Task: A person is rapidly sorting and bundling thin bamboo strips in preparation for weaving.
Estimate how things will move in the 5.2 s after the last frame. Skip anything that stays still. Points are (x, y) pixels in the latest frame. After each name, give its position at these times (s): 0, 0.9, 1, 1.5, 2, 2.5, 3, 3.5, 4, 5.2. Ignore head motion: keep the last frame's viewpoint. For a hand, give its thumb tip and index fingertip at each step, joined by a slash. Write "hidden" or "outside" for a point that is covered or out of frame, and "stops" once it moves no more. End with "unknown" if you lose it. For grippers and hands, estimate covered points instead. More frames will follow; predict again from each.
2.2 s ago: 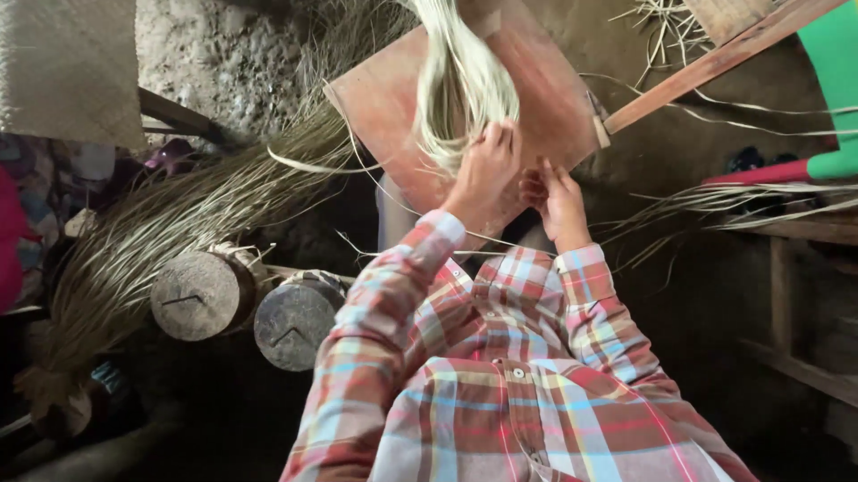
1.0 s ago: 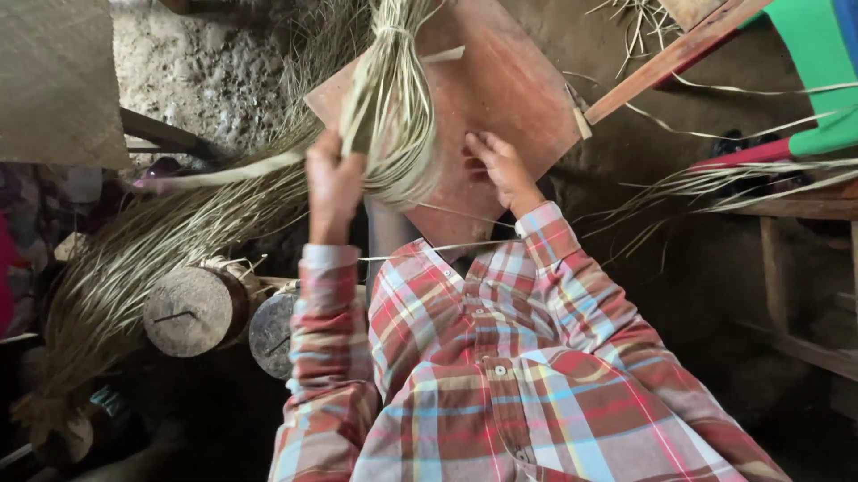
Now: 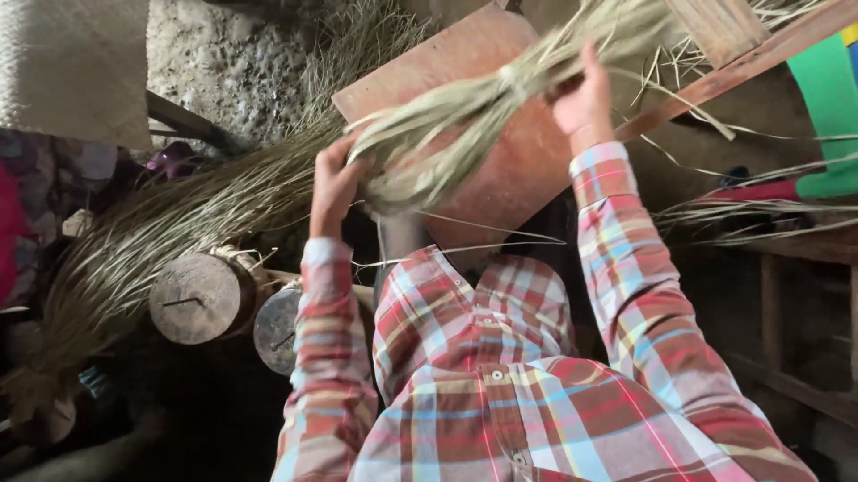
tied looped bundle of bamboo strips: (476, 118) (460, 95) (458, 93) (455, 98) stops
thin bamboo strip: hidden hidden hidden hidden (439, 144) (424, 144) (444, 148) (472, 168) (473, 178) (449, 192)
left hand: (370, 162)/(374, 129) (384, 144)/(382, 127) (391, 138)/(389, 135) (380, 138)/(369, 104) (418, 176)/(422, 174) (340, 233)/(336, 234) (292, 271)/(286, 273) (251, 283)/(262, 288) (257, 292)/(260, 297) (214, 293)/(231, 289)
right hand: (592, 35)/(562, 52) (445, 160)/(442, 127) (443, 161)/(443, 129) (433, 161)/(428, 158) (431, 146)/(414, 163) (423, 131)/(419, 129) (522, 86)/(511, 85) (576, 104)/(568, 102) (577, 119)/(571, 118) (571, 129)/(570, 132)

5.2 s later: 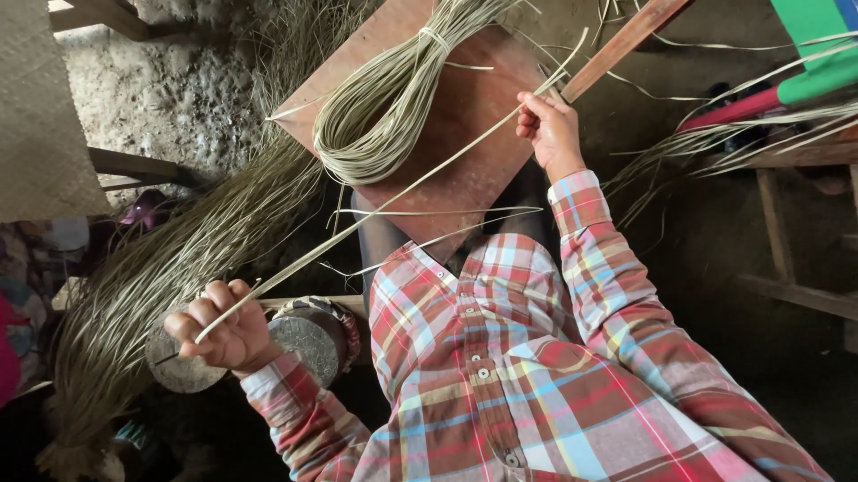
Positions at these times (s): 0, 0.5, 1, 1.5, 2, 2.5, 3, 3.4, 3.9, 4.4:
thin bamboo strip: (402, 193) (407, 189) (422, 178) (430, 139) (461, 140) (455, 143) (444, 128) (443, 142) (446, 144) (454, 141)
thin bamboo strip: (442, 237) (442, 237) (442, 237) (442, 237) (442, 237) (452, 231) (613, 86) (482, 125) (475, 125) (475, 131)
left hand: (180, 354)/(200, 344) (206, 338)/(215, 339) (252, 318)/(255, 319) (353, 260)/(355, 255) (402, 230)/(390, 225) (370, 237)/(366, 236) (361, 234)/(357, 232) (396, 229)/(387, 226) (408, 229)/(398, 228) (413, 230)/(405, 228)
right hand: (520, 94)/(521, 97) (528, 91)/(524, 93) (543, 73)/(539, 76) (568, 34)/(566, 57) (417, 190)/(420, 193) (516, 222)/(509, 197) (584, 160)/(586, 159) (436, 207)/(441, 211) (430, 194)/(436, 199) (428, 195)/(435, 200)

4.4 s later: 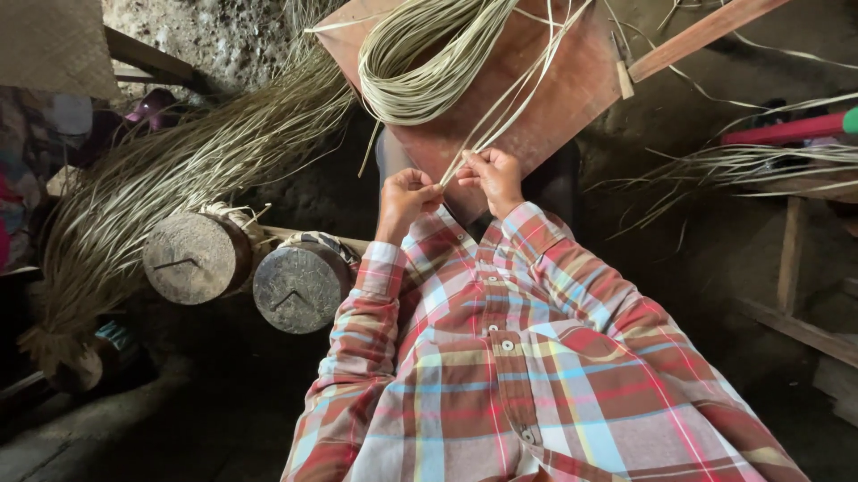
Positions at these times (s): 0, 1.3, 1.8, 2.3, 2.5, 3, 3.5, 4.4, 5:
thin bamboo strip: (505, 99) (506, 112) (491, 101) (509, 77) (509, 77) (509, 77) hidden hidden hidden
thin bamboo strip: (530, 94) (511, 109) (509, 111) (537, 95) (537, 95) (537, 95) hidden hidden hidden
thin bamboo strip: hidden hidden hidden hidden hidden (410, 125) (423, 121) (546, 64) (521, 107)
left hand: (442, 186)/(434, 183) (405, 204)/(407, 198) (383, 204)/(384, 195) (365, 73)/(364, 79) (360, 79)/(362, 83) (349, 179)/(350, 192) (228, 216)/(223, 217) (473, 156)/(476, 151) (373, 208)/(376, 211)
right hand: (466, 152)/(470, 160) (552, 65)/(550, 64) (549, 65)/(554, 65) (477, 126)/(475, 120) (466, 126)/(461, 120) (405, 113)/(398, 115) (467, 85)/(460, 85) (515, 96)/(509, 99) (600, 27)/(592, 32)

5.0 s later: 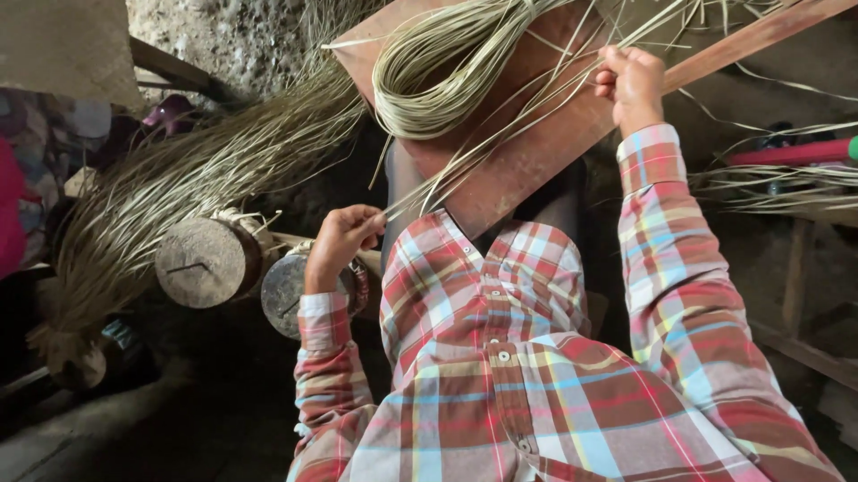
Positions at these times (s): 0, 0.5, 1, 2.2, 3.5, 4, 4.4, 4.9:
left hand: (382, 220)/(385, 223) (391, 228)/(392, 233) (407, 229)/(403, 224) (410, 229)/(411, 234) (383, 105)/(394, 102) (382, 107)/(393, 106) (392, 113)/(391, 113) (394, 122)/(387, 118)
right hand: (608, 50)/(601, 55) (614, 52)/(608, 59) (636, 34)/(629, 40) (626, 51)/(621, 51) (522, 125)/(519, 118) (507, 133)/(502, 127) (495, 135)/(490, 131) (416, 135)/(414, 120)

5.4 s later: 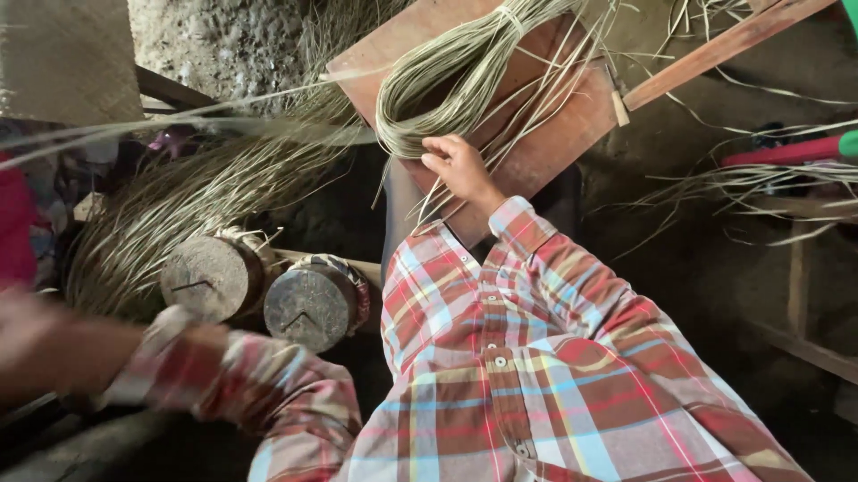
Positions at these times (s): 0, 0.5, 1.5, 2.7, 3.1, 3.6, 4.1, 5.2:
thin bamboo strip: (174, 120) (316, 42) (505, 145) (490, 156) (508, 147) (509, 145) hidden hidden
left hand: (12, 240)/(15, 247) (465, 144)/(472, 129) (341, 279)/(340, 292) (310, 291)/(311, 298) (365, 279)/(367, 281) (407, 246)/(402, 237) (402, 131)/(399, 126) (409, 92)/(406, 86)
right hand: (422, 157)/(420, 141) (479, 176)/(450, 155) (577, 72)/(570, 74) (586, 75)/(579, 73) (619, 39)/(619, 38) (570, 89)/(580, 74) (491, 136)/(490, 124) (424, 166)/(426, 127)

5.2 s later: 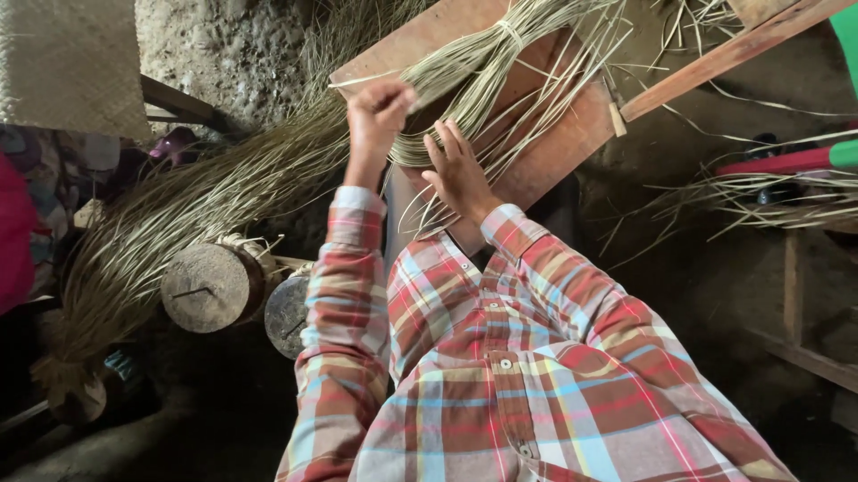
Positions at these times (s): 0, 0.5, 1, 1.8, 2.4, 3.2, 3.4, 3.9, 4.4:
thin bamboo strip: (453, 72) (387, 91) (80, 100) (491, 95) (525, 158) (518, 156) (518, 149) (508, 143) hidden
left hand: (413, 99)/(410, 93) (314, 163)/(316, 154) (73, 258)/(40, 200) (443, 254)/(446, 251) (389, 331)/(382, 331) (373, 318)/(378, 323) (376, 288)/(376, 298) (403, 237)/(396, 237) (352, 133)/(359, 135)
right hand: (426, 172)/(428, 133) (429, 160)/(427, 142) (446, 156)/(432, 148) (511, 125)/(504, 121) (583, 80)/(575, 77) (594, 68)/(588, 65) (615, 52)/(609, 52) (624, 47)/(637, 56) (484, 130)/(481, 119)

